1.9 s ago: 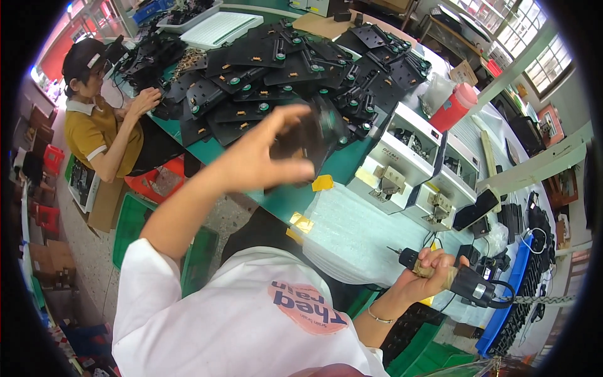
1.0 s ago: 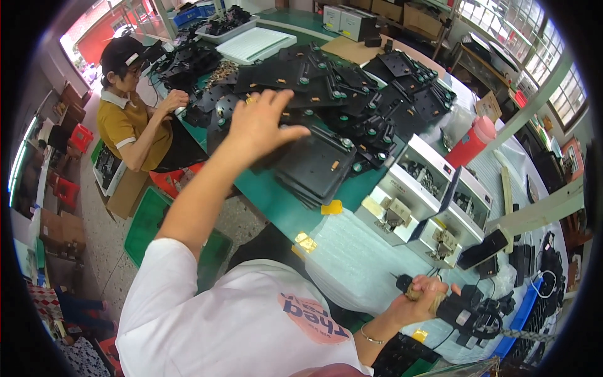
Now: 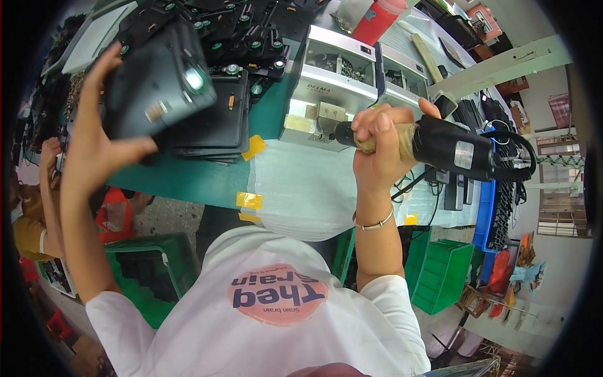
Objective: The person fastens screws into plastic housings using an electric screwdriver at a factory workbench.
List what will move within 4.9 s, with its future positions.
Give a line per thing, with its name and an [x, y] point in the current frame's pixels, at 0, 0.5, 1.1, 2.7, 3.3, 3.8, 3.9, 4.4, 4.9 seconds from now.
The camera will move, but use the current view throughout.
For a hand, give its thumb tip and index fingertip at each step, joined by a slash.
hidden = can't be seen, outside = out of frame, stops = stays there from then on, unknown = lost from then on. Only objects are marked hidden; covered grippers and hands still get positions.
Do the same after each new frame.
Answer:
black electric screwdriver with taped grip: [426, 143] [414, 122] [418, 143] [382, 192] [419, 145] [416, 146] [409, 143] [470, 177] [464, 162]
black plastic housing panel: [158, 87] [286, 198] [286, 185] [284, 181] [284, 181] [285, 182] [285, 182] [287, 181] [294, 178]
left hand: [146, 148]/[118, 50] [280, 235]/[286, 176] [279, 223]/[283, 186] [301, 213]/[318, 204] [305, 213]/[320, 205] [304, 214]/[319, 205] stops
right hand: [380, 115]/[424, 97] [358, 106]/[399, 78] [368, 137]/[399, 91] [331, 183]/[368, 160] [377, 113]/[429, 99] [372, 116]/[424, 101] [365, 115]/[416, 99] [453, 143]/[487, 144] [447, 132]/[475, 133]

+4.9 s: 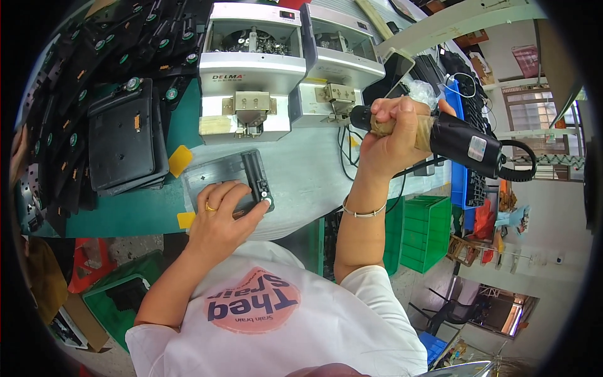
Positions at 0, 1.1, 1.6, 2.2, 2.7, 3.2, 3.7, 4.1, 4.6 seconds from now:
black electric screwdriver with taped grip: [433, 134] [338, 213] [316, 215] [296, 223] [280, 221] [419, 188] [434, 132] [423, 117] [420, 132]
left hand: [252, 217]/[264, 206] [234, 230]/[236, 213] [232, 223]/[231, 217] [232, 223]/[232, 219] [232, 220]/[230, 215] [231, 223]/[232, 216] [227, 221]/[229, 215] [228, 224]/[229, 213] [237, 225]/[229, 189]
right hand: [407, 99]/[444, 97] [287, 210]/[330, 160] [262, 214]/[300, 167] [241, 219]/[275, 170] [227, 216]/[256, 187] [385, 160]/[430, 144] [407, 99]/[444, 93] [382, 86]/[423, 74] [385, 111]/[411, 81]

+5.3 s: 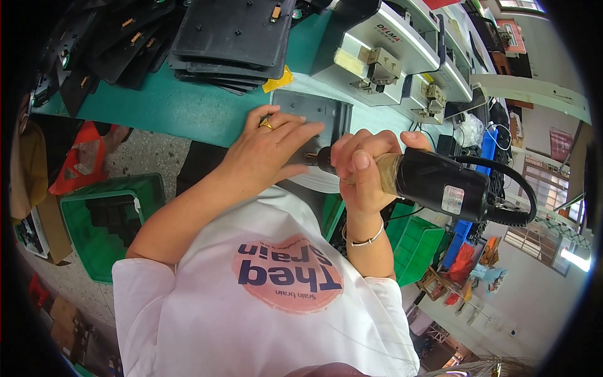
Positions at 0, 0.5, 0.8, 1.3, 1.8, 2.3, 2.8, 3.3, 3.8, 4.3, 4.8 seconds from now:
black electric screwdriver with taped grip: [405, 175] [397, 176] [384, 174] [384, 174] [468, 136] [467, 133] [468, 132] [482, 142] [467, 129] [469, 130] [478, 117]
left hand: [302, 172]/[320, 129] [303, 173]/[322, 130] [304, 171]/[324, 128] [300, 171]/[315, 128] [299, 173]/[308, 135] [298, 172]/[307, 134] unknown
right hand: [356, 155]/[406, 131] [346, 155]/[396, 130] [329, 151]/[384, 134] [330, 153]/[385, 132] [447, 93]/[484, 99] [444, 88]/[483, 98] [442, 86]/[486, 95] [458, 92]/[498, 104] [438, 82]/[484, 89] [444, 83]/[487, 93] [440, 83]/[474, 69]

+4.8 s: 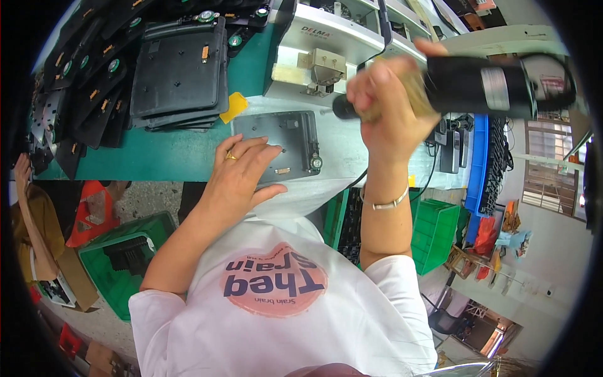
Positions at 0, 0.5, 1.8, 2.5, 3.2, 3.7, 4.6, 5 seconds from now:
black electric screwdriver with taped grip: [435, 89] [417, 186] [398, 186] [402, 180] [425, 188] [432, 186] stops
black plastic housing panel: [277, 147] [277, 146] [276, 145] [277, 148] [278, 147] [280, 144] [316, 141] [314, 145]
left hand: [280, 189]/[279, 153] [300, 190]/[313, 169] [301, 188]/[313, 169] [298, 183]/[313, 165] [296, 180]/[314, 161] [281, 181]/[295, 124] [309, 188]/[291, 104] [297, 197]/[291, 111]
right hand: [379, 66]/[418, 36] [382, 172]/[423, 147] [350, 166]/[397, 152] [351, 158]/[403, 127] [399, 163]/[435, 145] [415, 169]/[442, 151] [424, 173]/[446, 158] [421, 173]/[442, 156]

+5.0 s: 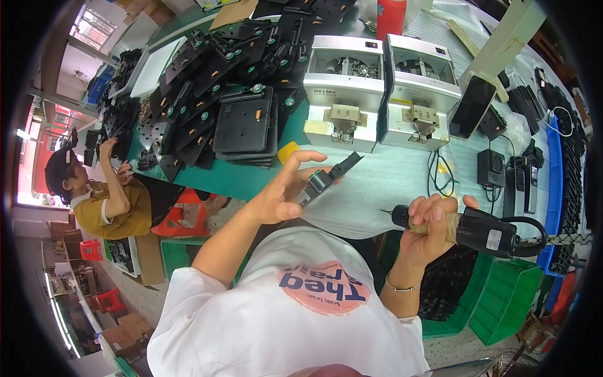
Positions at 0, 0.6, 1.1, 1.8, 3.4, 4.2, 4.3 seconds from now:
black electric screwdriver with taped grip: [457, 228] [448, 226] [426, 207] [429, 201] [440, 165] [397, 112] [389, 111]
black plastic housing panel: [327, 180] [251, 145] [205, 120] [222, 127] [233, 118] stops
black plastic housing panel: hidden [181, 62] [181, 62] [181, 62] [192, 53] [316, 210] [319, 207]
left hand: [300, 215]/[322, 155] [252, 192]/[234, 120] [160, 99]/[222, 92] [272, 130]/[246, 96] [188, 73]/[178, 38] [299, 247]/[305, 188] [305, 243]/[311, 185]
right hand: [438, 209]/[470, 191] [427, 206]/[456, 183] [394, 194]/[424, 172] [399, 189]/[429, 172] [411, 145]/[454, 113] [353, 99]/[388, 68] [346, 100]/[374, 69]

